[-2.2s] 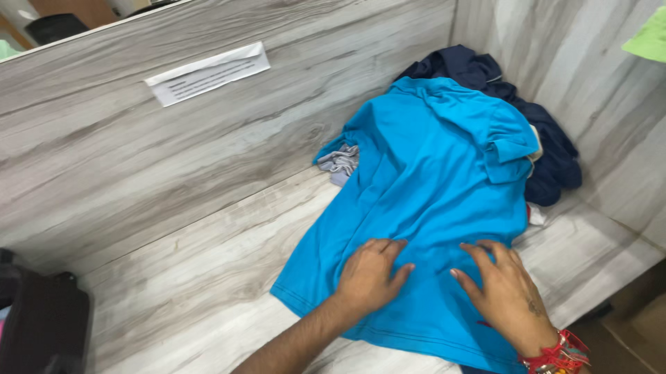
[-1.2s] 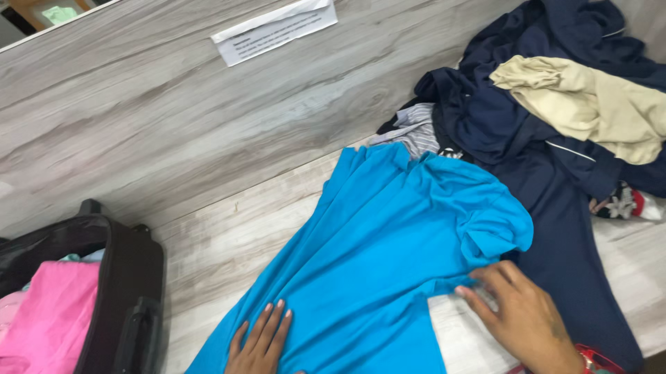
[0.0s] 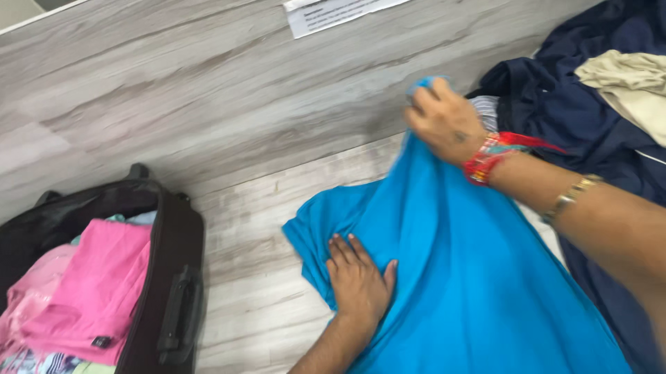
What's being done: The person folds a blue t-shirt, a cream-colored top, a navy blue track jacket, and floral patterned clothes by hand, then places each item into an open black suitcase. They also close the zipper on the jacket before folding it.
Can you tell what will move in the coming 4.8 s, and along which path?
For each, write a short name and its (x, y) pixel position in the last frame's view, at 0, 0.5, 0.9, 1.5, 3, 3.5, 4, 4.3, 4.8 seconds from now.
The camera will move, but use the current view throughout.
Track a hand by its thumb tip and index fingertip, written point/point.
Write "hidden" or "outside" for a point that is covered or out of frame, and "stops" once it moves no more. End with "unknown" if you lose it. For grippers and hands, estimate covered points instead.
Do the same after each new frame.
blue t-shirt: (453, 270) (399, 288) (399, 295) (343, 242) (356, 241) (360, 238) (362, 244) (371, 246) (381, 254)
left hand: (394, 261)/(348, 235) (345, 276)/(325, 247) (323, 310)/(302, 267) (276, 275)/(241, 246) (301, 362)/(274, 337) (257, 361)/(263, 339) outside/(253, 360) outside/(266, 359) outside
right hand: (423, 125)/(421, 118) (405, 291)/(408, 237) (482, 272)/(481, 226) (396, 191)/(388, 164) unknown

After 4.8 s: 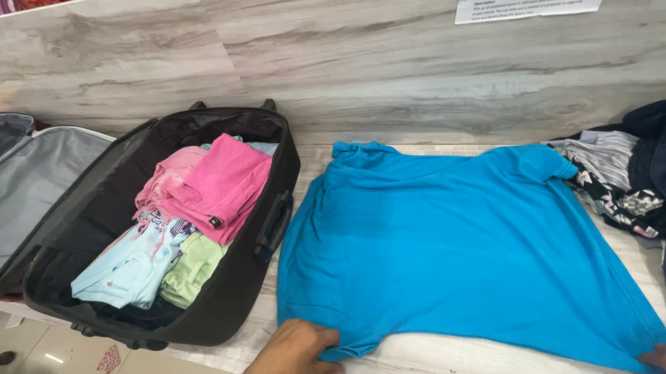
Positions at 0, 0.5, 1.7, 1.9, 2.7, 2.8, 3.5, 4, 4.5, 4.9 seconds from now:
blue t-shirt: (453, 246) (449, 270) (463, 241) (462, 238) (480, 267) (482, 267) (465, 267) (464, 285) (485, 299) (467, 291)
left hand: (329, 370)/(326, 350) outside/(316, 362) (340, 208)/(332, 189) (352, 247)/(348, 221) (398, 166)/(395, 149) (395, 171)/(391, 147) (344, 171)/(337, 168) (328, 298)/(333, 281) (356, 275)/(358, 261) (347, 228)/(334, 202)
right hand: (609, 311)/(611, 300) (631, 347)/(631, 337) (625, 265)/(638, 252) (560, 291)/(564, 254) (559, 199)/(557, 177) (562, 201)/(562, 172) (613, 211)/(611, 187) (654, 316)/(639, 300) (661, 277)/outside (558, 270)/(563, 235)

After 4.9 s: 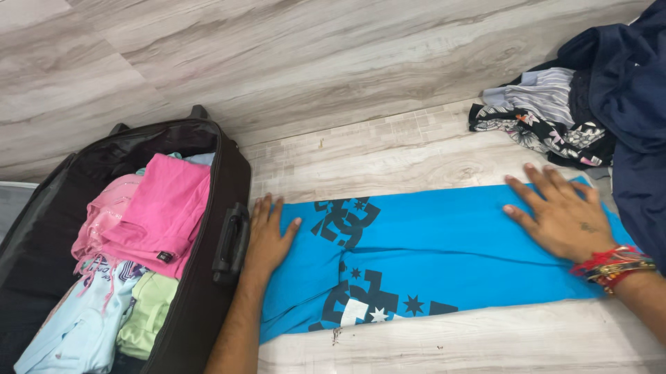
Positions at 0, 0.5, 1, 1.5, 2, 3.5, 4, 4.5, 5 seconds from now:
blue t-shirt: (427, 255) (437, 251) (435, 234) (449, 239) (403, 245) (345, 265) (339, 261) (346, 261) (343, 275)
left hand: (303, 222)/(285, 198) (419, 233)/(420, 209) (586, 201)/(597, 164) (568, 183)/(584, 166) (438, 178)/(456, 181) (296, 236)/(280, 226) (292, 247)/(278, 224) (344, 267)/(324, 218) (325, 273)/(326, 250)
right hand: (503, 215)/(503, 181) (618, 217)/(653, 222) (603, 260)/(654, 266) (625, 261)/outside (501, 278)/(509, 259) (291, 322)/(295, 299) (368, 262)/(378, 238) (376, 278)/(359, 238) (414, 298)/(389, 279)

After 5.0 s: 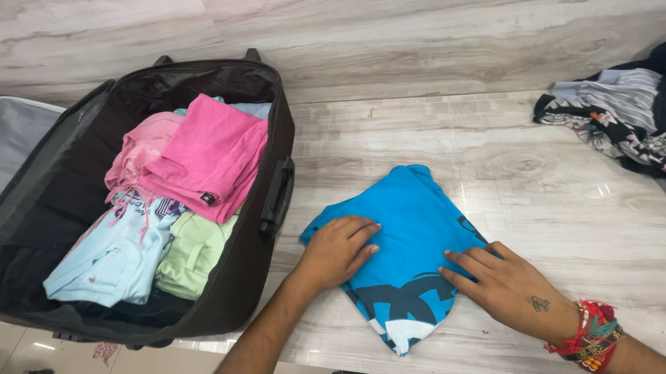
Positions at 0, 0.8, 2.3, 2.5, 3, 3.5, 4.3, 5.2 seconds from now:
blue t-shirt: (398, 258) (439, 253) (402, 253) (341, 210) (59, 229) (120, 270) (175, 259) (175, 259)
navy blue track jacket: (656, 83) (656, 83) (656, 83) (656, 83) (656, 83) (656, 83) (656, 83) outside
left hand: (377, 253)/(378, 229) (365, 270)/(373, 251) (352, 246)/(351, 209) (272, 219)/(270, 166) (38, 221)/(44, 176) (169, 334)/(99, 264) (507, 323)/(508, 253) (655, 191)/(630, 187)
right hand: (468, 292)/(444, 269) (442, 153)/(452, 135) (441, 235)/(448, 204) (406, 185)/(424, 135) (130, 261)/(141, 219) (202, 255)/(119, 230) (494, 271)/(496, 224) (563, 283)/(553, 266)

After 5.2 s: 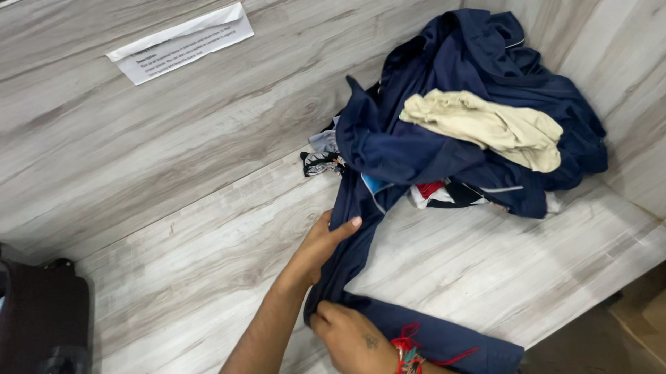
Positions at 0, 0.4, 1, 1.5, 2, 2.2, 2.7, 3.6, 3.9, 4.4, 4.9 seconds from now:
cream ruffled top: (484, 127) (484, 127) (304, 265) (410, 230) (437, 284) (392, 281) (232, 316) (236, 333) (234, 345) (240, 370) (184, 311)
navy blue track jacket: (447, 161) (396, 171) (310, 233) (312, 223) (423, 140) (391, 150) stops
left hand: (352, 221)/(351, 217) (193, 281)/(184, 264) (271, 317)/(237, 279) (291, 232)/(271, 226) (403, 89)/(399, 75) (338, 159)/(331, 140) (157, 344)/(172, 305) outside outside (101, 361)/(118, 350) (105, 262)/(131, 283)
right hand: (327, 332)/(315, 322) (372, 287)/(369, 256) (351, 265)/(352, 257) (437, 202)/(413, 194) (467, 235)/(435, 241) (392, 220)/(367, 232) (190, 270)/(193, 248) (310, 316)/(295, 302) (295, 289)/(292, 280) (282, 277)/(292, 259) (233, 284)/(231, 234)

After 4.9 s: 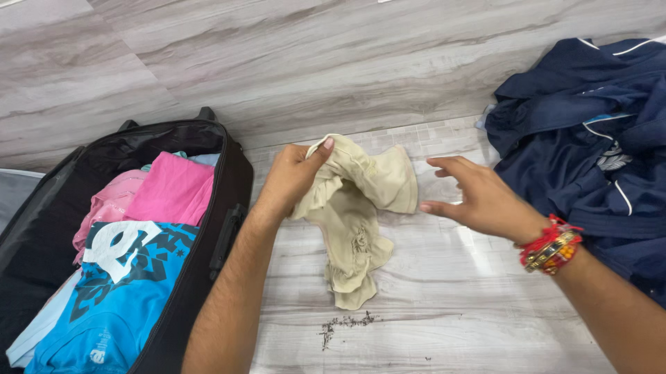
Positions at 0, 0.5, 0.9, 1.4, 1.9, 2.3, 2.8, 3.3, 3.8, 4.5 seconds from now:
cream ruffled top: (352, 213) (335, 241) (374, 182) (414, 249) (390, 227) (387, 206) (391, 223) (389, 264) (378, 225) (374, 240)
left hand: (329, 142)/(331, 169) (242, 154)/(267, 182) (252, 99)/(272, 118) (277, 224)/(283, 231) (313, 149)/(297, 133) (372, 250)/(345, 213) (321, 291)/(326, 279) (313, 286)/(315, 288) (306, 213)/(294, 199) (329, 258)/(344, 246)
right hand: (422, 209)/(430, 162) (457, 221)/(457, 220) (493, 115)/(480, 120) (569, 210)/(550, 200) (469, 152)/(478, 131) (433, 256)/(427, 213) (486, 273)/(474, 261) (506, 302)/(495, 283) (441, 197)/(450, 170) (451, 288)/(474, 276)

